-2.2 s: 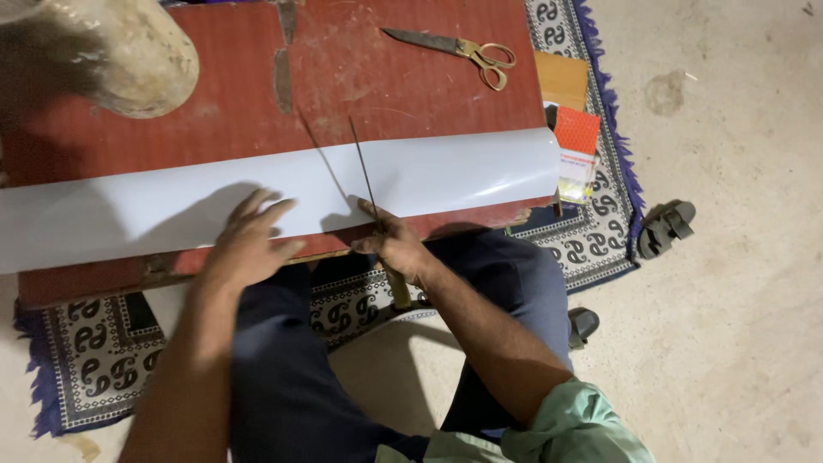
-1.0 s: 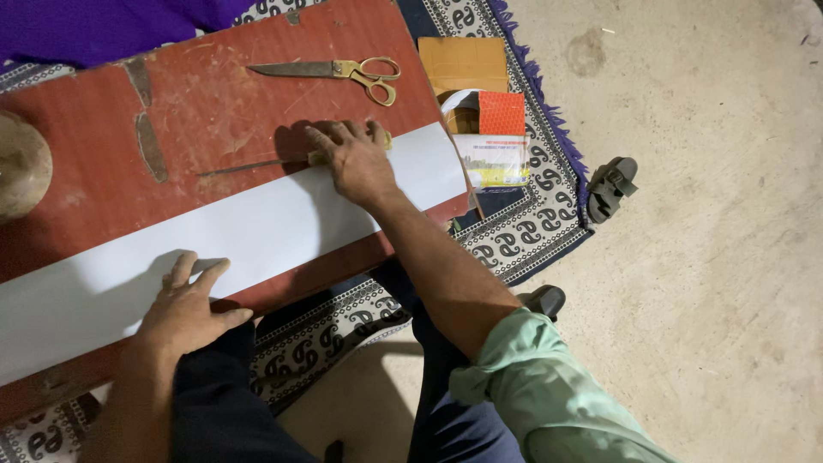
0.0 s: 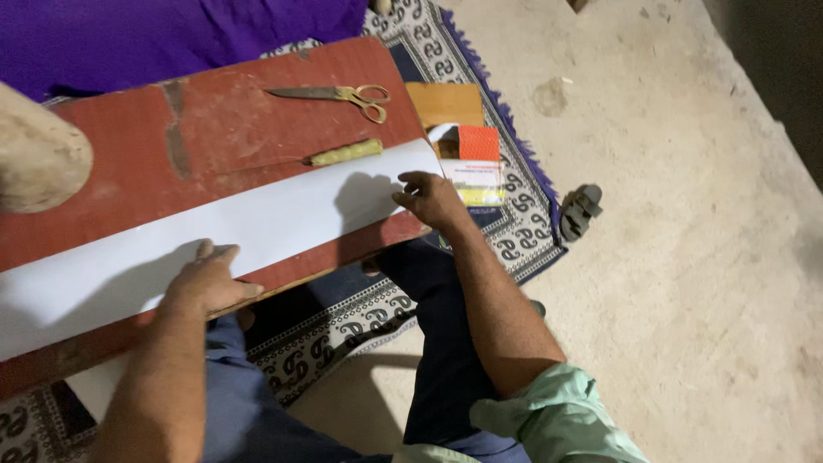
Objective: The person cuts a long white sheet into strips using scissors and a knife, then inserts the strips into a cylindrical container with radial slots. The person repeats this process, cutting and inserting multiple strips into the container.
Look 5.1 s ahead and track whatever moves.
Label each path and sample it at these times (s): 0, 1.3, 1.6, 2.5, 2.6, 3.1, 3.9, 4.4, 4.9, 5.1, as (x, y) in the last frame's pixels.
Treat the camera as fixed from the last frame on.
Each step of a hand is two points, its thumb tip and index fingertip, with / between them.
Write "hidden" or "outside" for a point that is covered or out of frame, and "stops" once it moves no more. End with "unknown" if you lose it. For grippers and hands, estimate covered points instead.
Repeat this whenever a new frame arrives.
long white sheet: (221, 240) (199, 238) (216, 240) (84, 277) (30, 289) (152, 285) (160, 276) (221, 273) (124, 277) (158, 260)
knife with yellow handle: (306, 159) (306, 159) (306, 159) (306, 159) (306, 159) (303, 116) (284, 190) (287, 172) (289, 155) (289, 155)
brass-handled scissors: (339, 94) (339, 94) (339, 94) (339, 94) (339, 94) (334, 97) (316, 170) (309, 168) (301, 167) (301, 167)
left hand: (260, 292)/(233, 244) (238, 270)/(216, 232) (242, 272)/(221, 233) (225, 274)/(197, 225) (210, 270)/(176, 231) (218, 300)/(192, 246) (235, 309)/(222, 236) (251, 317)/(242, 253) (132, 269)/(133, 262) (157, 276)/(157, 282)
right hand: (394, 196)/(403, 178) (389, 147)/(401, 126) (397, 185)/(419, 160) (213, 333)/(183, 323) (226, 317)/(194, 309) (321, 134)/(340, 83) (331, 187)/(326, 168) (436, 271)/(444, 262) (384, 458)/(379, 445) (380, 456)/(380, 439)

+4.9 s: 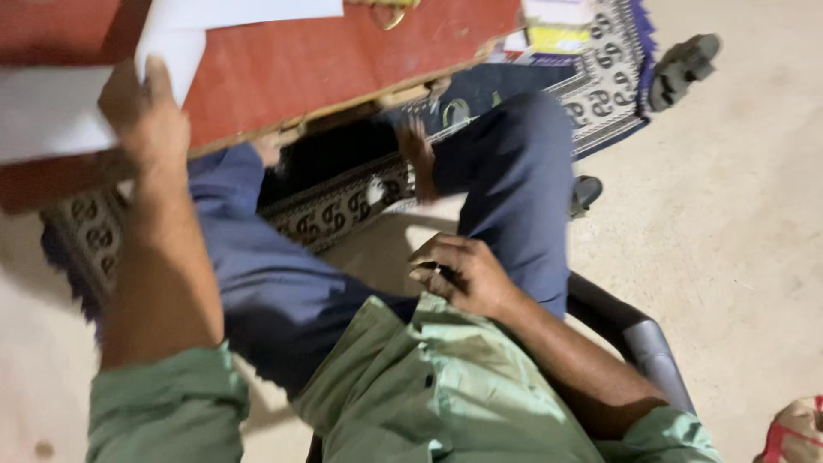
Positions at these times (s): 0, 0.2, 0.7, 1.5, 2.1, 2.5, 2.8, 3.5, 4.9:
long white sheet: (148, 71) (180, 57) (244, 76) (277, 42) (288, 71) (288, 53) (282, 40) (160, 35) (160, 35)
left hand: (148, 51)/(151, 49) (178, 66)/(183, 79) (267, 114)/(239, 84) (347, 60)/(297, 23) (342, 72)/(291, 40) (348, 64)/(295, 27) (345, 53)/(298, 26) (352, 68)/(365, 69) (321, 64)/(315, 43)
right hand: (420, 278)/(415, 265) (416, 276)/(417, 261) (410, 298)/(408, 281) (484, 144)/(483, 151) (439, 99)/(443, 101) (484, 100)/(484, 106) (512, 97)/(515, 100) (472, 77)/(481, 78) (338, 75)/(344, 76)

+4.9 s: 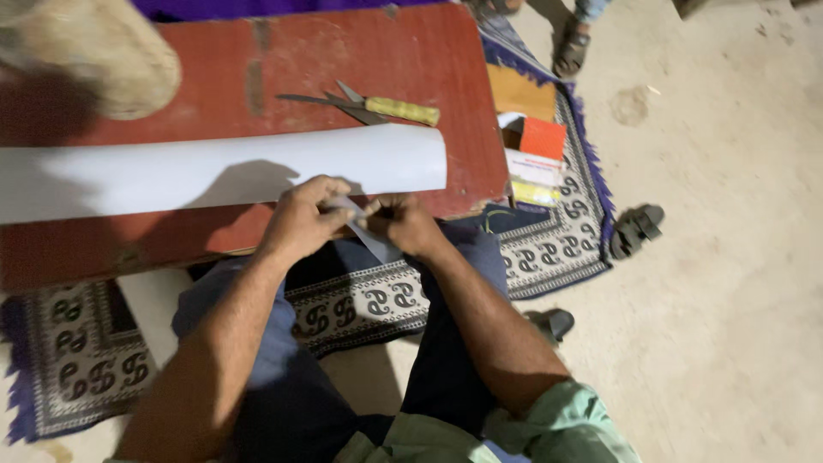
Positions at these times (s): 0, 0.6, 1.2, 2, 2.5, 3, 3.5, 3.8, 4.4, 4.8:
long white sheet: (219, 171) (247, 168) (256, 167) (257, 177) (229, 183) (224, 202) (232, 224) (240, 219) (334, 215) (326, 212)
small translucent strip: (354, 221) (346, 154) (348, 155) (348, 183) (315, 246) (310, 240) (334, 237) (326, 237) (284, 268) (295, 235)
left hand: (348, 214)/(346, 196) (352, 159)/(347, 127) (347, 137)/(337, 112) (343, 152)/(338, 137) (318, 224)/(315, 214) (304, 217)/(300, 215) (338, 239)/(334, 231) (325, 226)/(322, 222) (281, 274)/(286, 272) (293, 217)/(287, 213)
right hand: (360, 221)/(365, 223) (363, 227)/(354, 194) (365, 225)/(373, 182) (422, 178)/(438, 161) (406, 182)/(412, 155) (375, 181)/(387, 164) (396, 185)/(405, 156) (396, 172)/(407, 152) (411, 173)/(418, 146) (397, 161)/(402, 138)

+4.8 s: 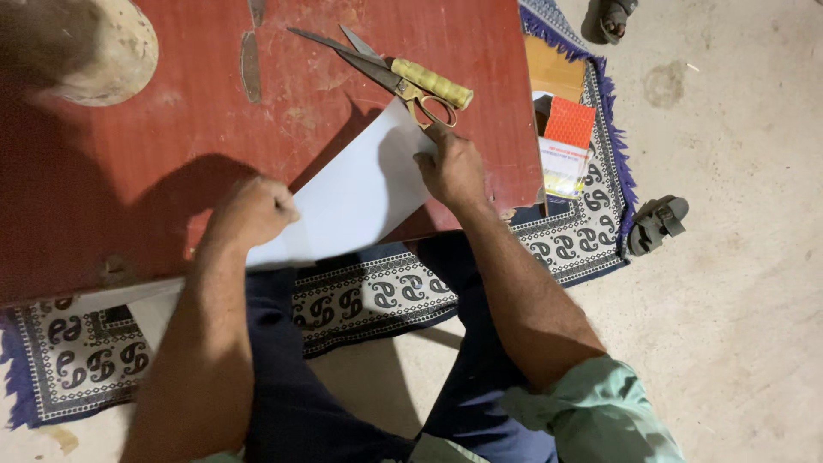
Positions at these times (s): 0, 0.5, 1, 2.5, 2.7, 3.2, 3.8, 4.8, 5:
long white sheet: (334, 212) (329, 214) (349, 202) (362, 203) stops
small translucent strip: (300, 238) (332, 148) (349, 132) (360, 111) stops
left hand: (298, 217)/(291, 213) (336, 144)/(326, 139) (345, 140)/(354, 123) (368, 130)/(367, 116) (368, 130)/(362, 112) (374, 123)/(366, 104) (377, 136)/(376, 118) stops
right hand: (418, 158)/(424, 130) (368, 221)/(378, 185) (398, 168)/(391, 136) (400, 172)/(392, 147) (400, 174)/(393, 150) (396, 172)/(390, 152) stops

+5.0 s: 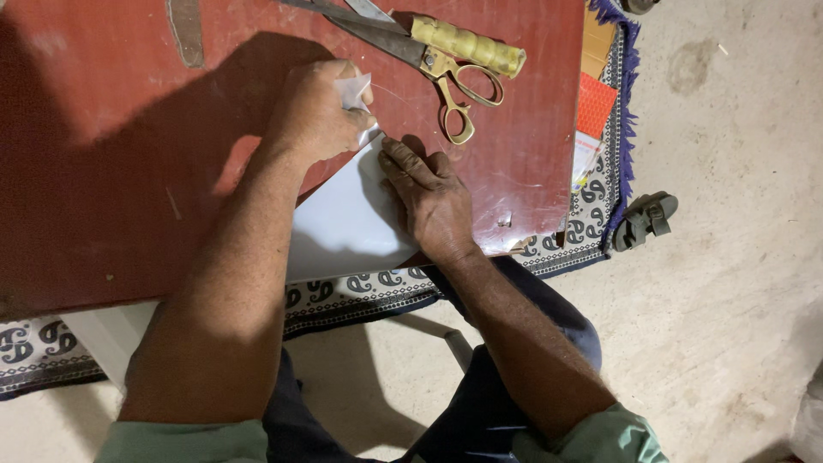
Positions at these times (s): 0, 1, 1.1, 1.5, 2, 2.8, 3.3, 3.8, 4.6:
long white sheet: (342, 225) (342, 227) (343, 228) (342, 229) (343, 229) (338, 226) (317, 236) (288, 249) (115, 213)
small translucent strip: (359, 104) (359, 103) (359, 104) (359, 104) (358, 104) (349, 117) (229, 25) stops
left hand: (370, 119)/(363, 101) (369, 116)/(364, 101) (368, 117)/(363, 102) (370, 116)/(364, 101) (369, 119)/(362, 103) (349, 103)/(348, 85) (204, 95)/(150, 60) (226, 265)/(199, 271) outside
right hand: (387, 183)/(383, 157) (385, 184)/(383, 157) (386, 185)/(383, 158) (388, 185)/(384, 158) (387, 186)/(382, 160) (391, 190)/(384, 158) (390, 183)/(385, 157) (379, 175)/(376, 148) (359, 177)/(372, 144)

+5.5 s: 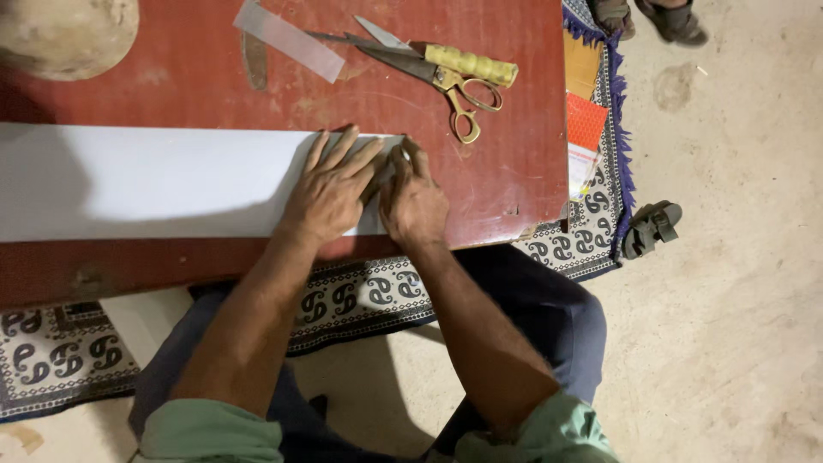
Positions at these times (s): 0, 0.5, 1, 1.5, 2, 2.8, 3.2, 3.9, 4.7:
long white sheet: (199, 183) (227, 185) (230, 184) (232, 185) (231, 184) (203, 186) (208, 185) (221, 186) (228, 192)
knife with yellow handle: (422, 54) (422, 54) (422, 54) (422, 54) (422, 54) (429, 52) (438, 69) (487, 110) (527, 154)
left hand: (359, 182)/(376, 158) (376, 193)/(375, 163) (378, 196)/(376, 164) (367, 198)/(369, 173) (376, 189)/(380, 158) (398, 207)/(389, 160) (400, 210)/(388, 159) (405, 206)/(393, 155) (409, 201)/(395, 151)
right hand: (389, 182)/(396, 151) (397, 185)/(399, 150) (398, 181)/(401, 150) (393, 177)/(397, 152) (397, 208)/(395, 205) (435, 65)/(448, 30) (431, 81)/(443, 58) (480, 93)/(475, 81) (439, 137)/(440, 122)

